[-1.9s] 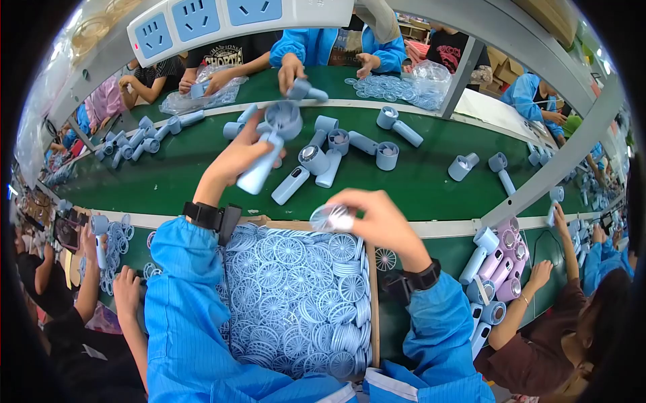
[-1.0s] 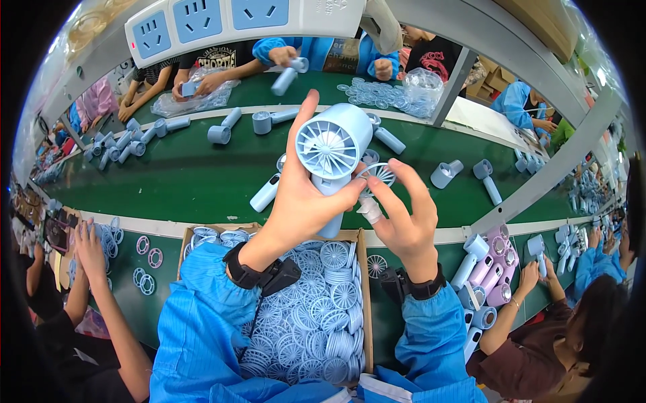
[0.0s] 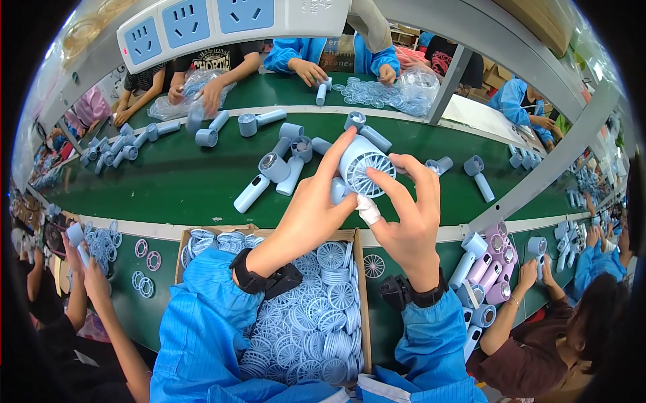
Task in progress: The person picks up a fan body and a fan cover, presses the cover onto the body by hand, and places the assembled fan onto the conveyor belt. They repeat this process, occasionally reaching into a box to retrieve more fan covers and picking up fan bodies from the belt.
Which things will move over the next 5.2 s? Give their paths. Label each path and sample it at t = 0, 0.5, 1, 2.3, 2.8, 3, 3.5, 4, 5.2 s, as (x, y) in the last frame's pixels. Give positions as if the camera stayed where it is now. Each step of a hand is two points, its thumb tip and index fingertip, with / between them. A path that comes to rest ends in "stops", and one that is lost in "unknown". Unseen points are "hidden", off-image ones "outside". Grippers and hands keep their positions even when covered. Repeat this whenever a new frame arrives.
light blue handheld fan body: (358, 174) (338, 161) (246, 151) (106, 176) (106, 176) (106, 176) (106, 176) (106, 176) hidden
round blue spoked fan cover: (371, 174) (389, 173) hidden hidden hidden hidden hidden hidden hidden
light blue handheld fan body: (262, 179) (262, 179) (262, 179) (324, 146) (356, 177) (393, 202) (367, 184) (218, 161) (218, 161)
light blue handheld fan body: (322, 146) (322, 146) (322, 146) (322, 146) (322, 146) (322, 146) (322, 146) (322, 146) (344, 122)
left hand: (353, 195)/(348, 130) (346, 147)/(332, 118) (252, 148)/(248, 131) (317, 120)/(340, 131) (363, 191)/(360, 134) (383, 233)/(402, 161) (372, 196)/(370, 144) (297, 162)/(299, 140) (336, 108)/(313, 90)
right hand: (365, 201)/(374, 171) (381, 195)/(400, 157) (333, 282)/(313, 258) (375, 294)/(362, 265) (366, 222)/(384, 172) (390, 216)/(407, 163) (378, 208)/(393, 168) (349, 275)/(330, 256) (347, 254)/(331, 248)

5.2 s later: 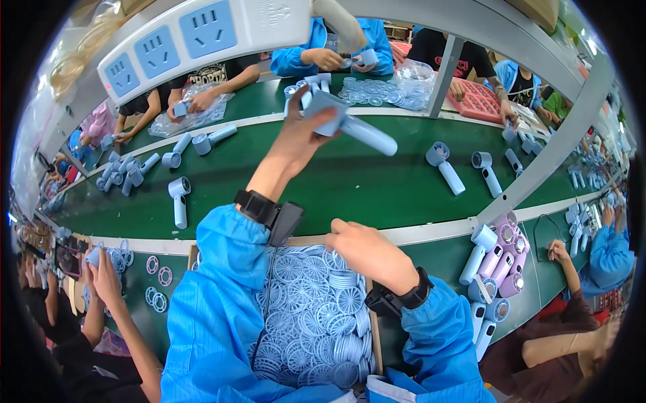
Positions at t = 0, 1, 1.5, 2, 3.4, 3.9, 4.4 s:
light blue handheld fan body: (345, 122) (335, 149) (337, 150) (344, 153) (366, 183) stops
left hand: (337, 108)/(314, 90) (362, 167)/(309, 91) (373, 169)/(302, 87) (374, 175)/(309, 91) (377, 193)/(369, 130) (378, 197)/(374, 136) (368, 174)/(371, 141)
right hand: (348, 254)/(331, 248) (388, 173)/(399, 160) (374, 190)/(379, 169) (369, 186)/(386, 165) (381, 193)/(387, 166) (385, 181)/(393, 153) (384, 172)/(384, 146)

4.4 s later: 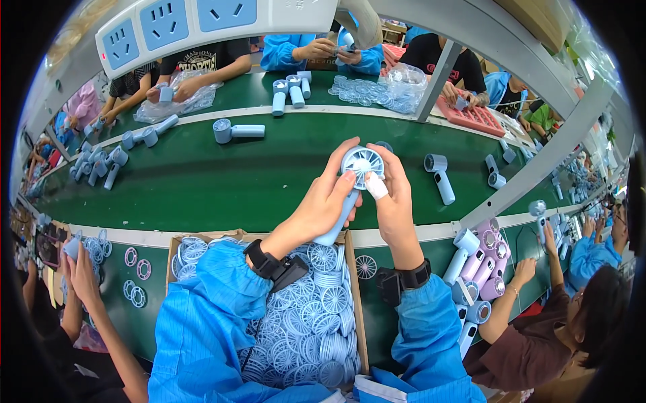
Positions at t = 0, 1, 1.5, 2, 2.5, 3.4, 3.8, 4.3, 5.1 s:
light blue handheld fan body: (351, 187) (232, 165) stops
round blue spoked fan cover: (362, 167) (283, 140) stops
light blue handheld fan body: (384, 149) (384, 149) (350, 163) (314, 146) (330, 159) (344, 178) (355, 183) (356, 185) (353, 192)
round blue spoked fan cover: hidden hidden hidden (324, 219) (379, 173) (379, 169) (369, 174) stops
left hand: (353, 176)/(356, 143) (383, 187)/(389, 171) (343, 175)/(344, 171) (326, 142)/(305, 112) (363, 177)/(321, 96) (366, 185)/(339, 118) (370, 199)/(356, 126) (372, 200)/(360, 130) (368, 199)/(357, 140)
right hand: (369, 174)/(369, 147) (303, 282)/(287, 268) (310, 268)/(298, 261) (332, 240)/(320, 223) (381, 179)/(378, 162) (362, 194)/(380, 159) (360, 196)/(370, 169) (359, 193)/(374, 170) (366, 187)/(368, 162)

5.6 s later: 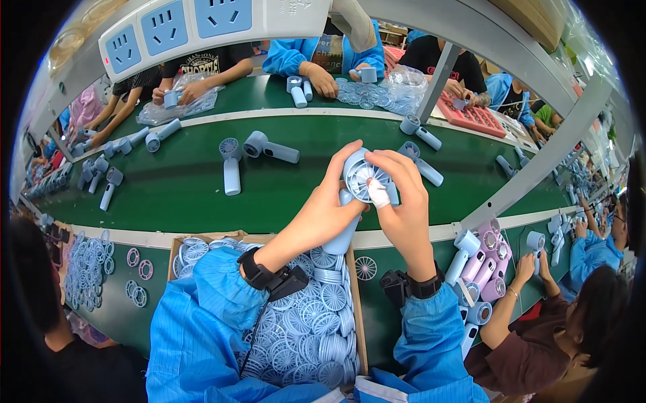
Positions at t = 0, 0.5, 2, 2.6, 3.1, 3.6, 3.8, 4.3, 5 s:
light blue handheld fan body: (355, 193) (353, 193) (356, 198) (357, 180) (334, 167) (337, 171) (334, 167) (327, 165) (335, 176)
round blue spoked fan cover: (369, 179) (375, 186) hidden hidden (381, 222) (378, 182) (379, 174) (379, 173) (384, 175)
left hand: (368, 199)/(359, 144) (369, 200)/(360, 145) (366, 207)/(366, 155) (362, 194)/(352, 138) (348, 167)/(320, 120) (362, 186)/(328, 120) (359, 182)/(315, 113) (356, 178)/(300, 115) (362, 187)/(302, 123)
right hand: (370, 187)/(370, 158) (365, 190)/(364, 161) (366, 199)/(359, 163) (370, 186)/(378, 148) (380, 219)/(378, 204) (373, 190)/(373, 175) (372, 188)/(382, 166) (360, 187)/(373, 165) (368, 185)/(384, 169)

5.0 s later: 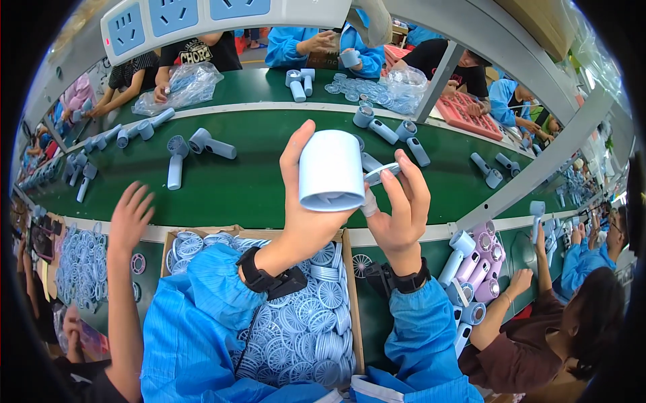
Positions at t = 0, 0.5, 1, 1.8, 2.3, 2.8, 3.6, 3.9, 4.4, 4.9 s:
light blue handheld fan body: (331, 173) (337, 177) (337, 178) (339, 185) (341, 192) (235, 145) (220, 154) stops
round blue spoked fan cover: (382, 173) (356, 170) (354, 171) (359, 170) (353, 178) hidden hidden hidden hidden hidden
light blue handheld fan body: (285, 172) (285, 172) (285, 172) (285, 172) (285, 172) (285, 172) (260, 169) (252, 173) (272, 184) (331, 182)
left hand: (358, 184)/(298, 116) (341, 189)/(336, 130) (345, 191)/(337, 131) (363, 194)/(355, 133) (347, 172)/(353, 144) (266, 146)/(258, 123) (294, 146)/(284, 136) (302, 150)/(297, 139) (297, 147)/(291, 138) (293, 144)/(289, 142)
right hand: (365, 183)/(382, 167) (354, 199)/(354, 166) (351, 199)/(354, 166) (358, 180)/(366, 142) (368, 173)/(362, 152) (362, 274)/(359, 249) (354, 249)/(340, 241) (347, 251)/(338, 246) (349, 250)/(344, 247) (332, 237)/(323, 236)

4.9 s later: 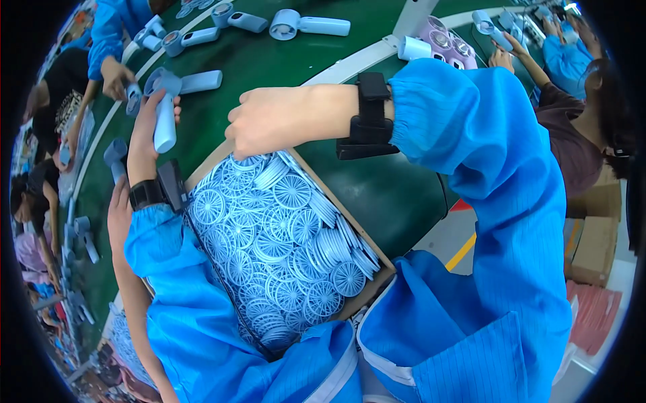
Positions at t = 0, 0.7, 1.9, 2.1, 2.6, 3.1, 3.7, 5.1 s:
light blue handheld fan body: (163, 106) (175, 87) (84, 73) (102, 69) (195, 48) (200, 53) (218, 75) (187, 107)
round blue spoked fan cover: hidden hidden (225, 61) (220, 62) (216, 44) (217, 43) (216, 40) hidden
left hand: (165, 92)/(165, 93) (163, 89)/(161, 88) (195, 68)/(129, 31) (198, 70)/(134, 30) (238, 71)/(190, 20) (240, 68)/(188, 18) (240, 71)/(197, 22) (164, 125)/(155, 112)
right hand: (256, 141)/(247, 147) (262, 156)/(248, 145) (250, 41)/(212, 58) (250, 35)/(204, 60) (226, 79)/(205, 36) (227, 78)/(207, 37) (232, 64)/(202, 43) (275, 132)/(270, 122)

